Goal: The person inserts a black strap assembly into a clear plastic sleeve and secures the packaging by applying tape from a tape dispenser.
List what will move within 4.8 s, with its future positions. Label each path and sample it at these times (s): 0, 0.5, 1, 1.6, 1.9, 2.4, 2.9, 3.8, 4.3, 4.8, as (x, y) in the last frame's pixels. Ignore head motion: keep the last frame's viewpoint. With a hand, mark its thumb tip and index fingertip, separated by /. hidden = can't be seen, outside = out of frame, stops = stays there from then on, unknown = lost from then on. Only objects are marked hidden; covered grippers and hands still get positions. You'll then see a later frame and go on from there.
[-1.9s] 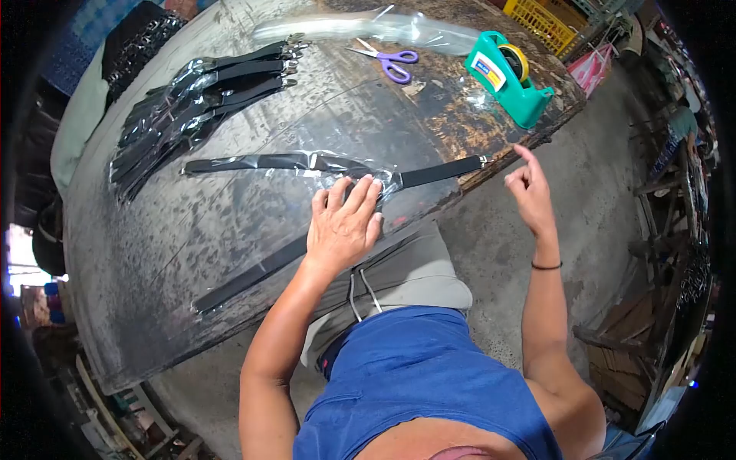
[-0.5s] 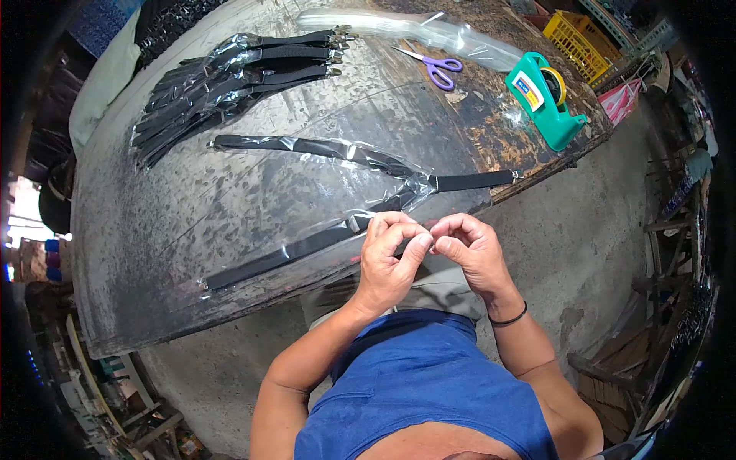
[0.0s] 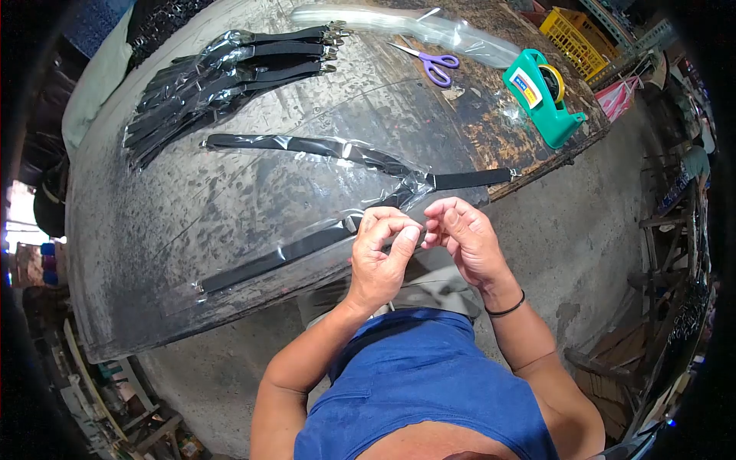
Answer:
black Y-shaped suspender strap in clear sleeve: (377, 159) (368, 159) (364, 155) (364, 154) (365, 155) (365, 156) (368, 157) (371, 156) (359, 217) (346, 199)
small piece of clear tape: (422, 230) (433, 172) (407, 177) (406, 178) (404, 181) (406, 171) hidden hidden hidden hidden
left hand: (415, 232)/(417, 230) (399, 216)/(393, 180) (401, 221)/(397, 190) (401, 221)/(396, 190) (401, 221)/(397, 190) (401, 223)/(396, 191) (398, 221)/(396, 191) (382, 216)/(386, 187) (228, 291)/(216, 267) (218, 201)/(212, 186)
right hand: (441, 214)/(430, 210) (436, 169)/(441, 174) (410, 178)/(422, 176) (411, 180)/(420, 175) (410, 182)/(417, 173) (411, 165)/(425, 149) (407, 177)/(414, 123) (434, 197)/(448, 140) (419, 216)/(415, 175) (417, 221)/(417, 176)

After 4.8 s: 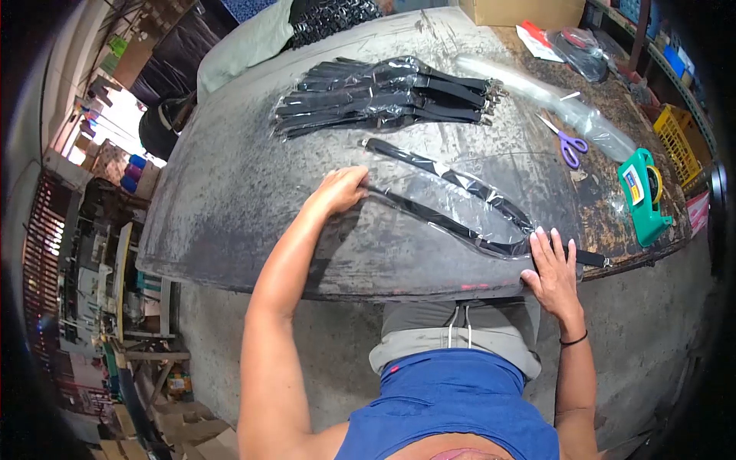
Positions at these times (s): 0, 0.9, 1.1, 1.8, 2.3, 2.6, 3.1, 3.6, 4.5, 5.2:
black Y-shaped suspender strap in clear sleeve: (477, 236) (496, 203) (498, 205) (489, 212) (471, 174) (459, 215) (466, 221) (470, 210) (459, 192) (472, 195)
left hand: (363, 195)/(363, 181) (384, 174)/(389, 144) (375, 186)/(372, 160) (356, 221)/(349, 205) (333, 180)/(330, 170) (328, 247)/(325, 229) (342, 275)/(320, 259) (368, 245)/(360, 212) (498, 241)/(500, 209) (509, 234)/(513, 224)
right hand: (524, 273)/(536, 236) (523, 273)/(534, 238) (528, 268)/(536, 235) (532, 251)/(539, 232) (532, 203)/(532, 197) (519, 243)/(514, 227) (529, 243)/(534, 215) (534, 242)/(538, 217) (523, 261)/(530, 229) (524, 264)/(531, 234)

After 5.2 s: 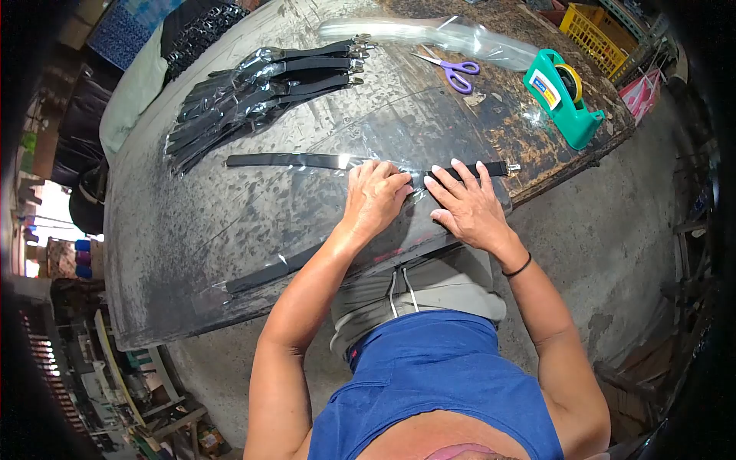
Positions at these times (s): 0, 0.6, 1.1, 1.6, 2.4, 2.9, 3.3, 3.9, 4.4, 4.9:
black Y-shaped suspender strap in clear sleeve: (351, 164) (354, 165) (355, 165) (356, 165) (359, 167) (370, 173) (359, 168) (355, 166) stops
right hand: (435, 214)/(431, 180) (435, 213)/(432, 181) (435, 213)/(433, 182) (435, 213)/(432, 181) (442, 216)/(441, 190) (430, 216)/(431, 190) (435, 213)/(432, 186) (432, 188)/(428, 172) (420, 183)/(422, 179) (420, 181)/(422, 178)

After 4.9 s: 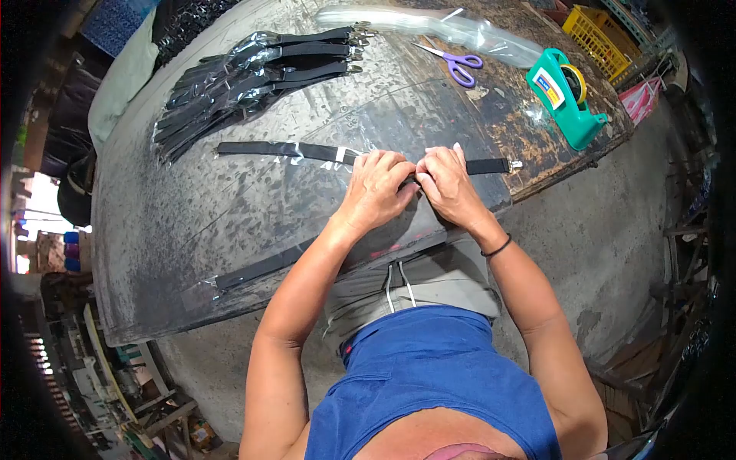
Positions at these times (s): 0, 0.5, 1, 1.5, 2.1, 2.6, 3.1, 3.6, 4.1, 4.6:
right hand: (421, 175)/(423, 172) (442, 178)/(439, 158) (435, 181)/(433, 167) (430, 179)/(429, 169) (423, 173)/(425, 170) (423, 171)/(424, 167) (423, 171)/(425, 168) (427, 178)/(427, 169) (422, 174)/(424, 169) (422, 173)/(424, 173)

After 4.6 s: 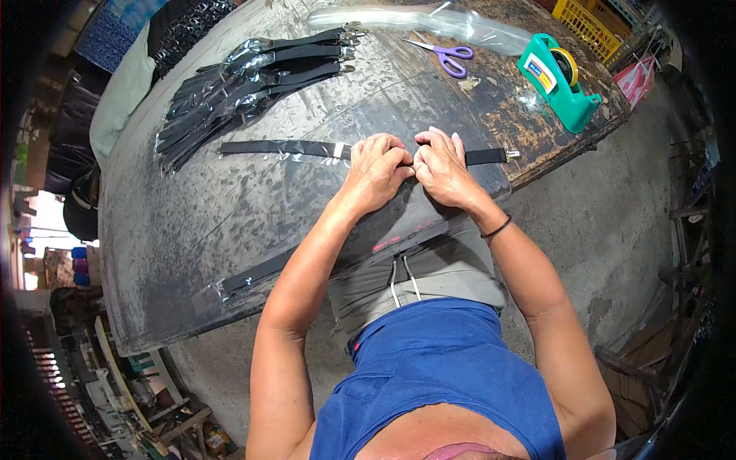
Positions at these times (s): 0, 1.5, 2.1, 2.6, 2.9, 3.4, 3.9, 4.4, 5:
left hand: (406, 171)/(406, 165) (407, 174)/(412, 164) (406, 170)/(404, 166) (403, 172)/(404, 164) (388, 191)/(392, 179) (416, 208)/(407, 176) stops

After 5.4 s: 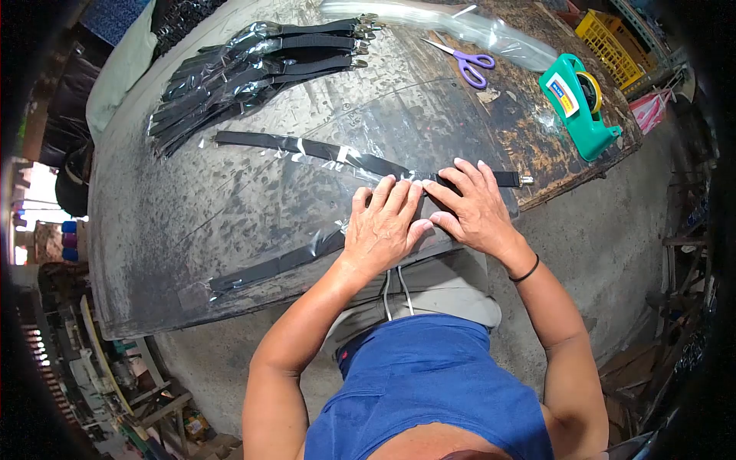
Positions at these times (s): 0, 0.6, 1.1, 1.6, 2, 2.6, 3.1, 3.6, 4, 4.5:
small piece of clear tape: hidden hidden hidden (614, 129) (617, 138) (587, 185) (469, 268) (487, 272) (484, 269) (431, 183)
right hand: (436, 217)/(431, 184) (630, 155)/(629, 150) (606, 116)/(602, 122) (615, 126)/(618, 123) (618, 138)/(619, 135) (585, 195)/(587, 178) (470, 276)/(478, 263) (489, 268)/(486, 281) (488, 269)/(490, 270) (438, 183)/(431, 138)

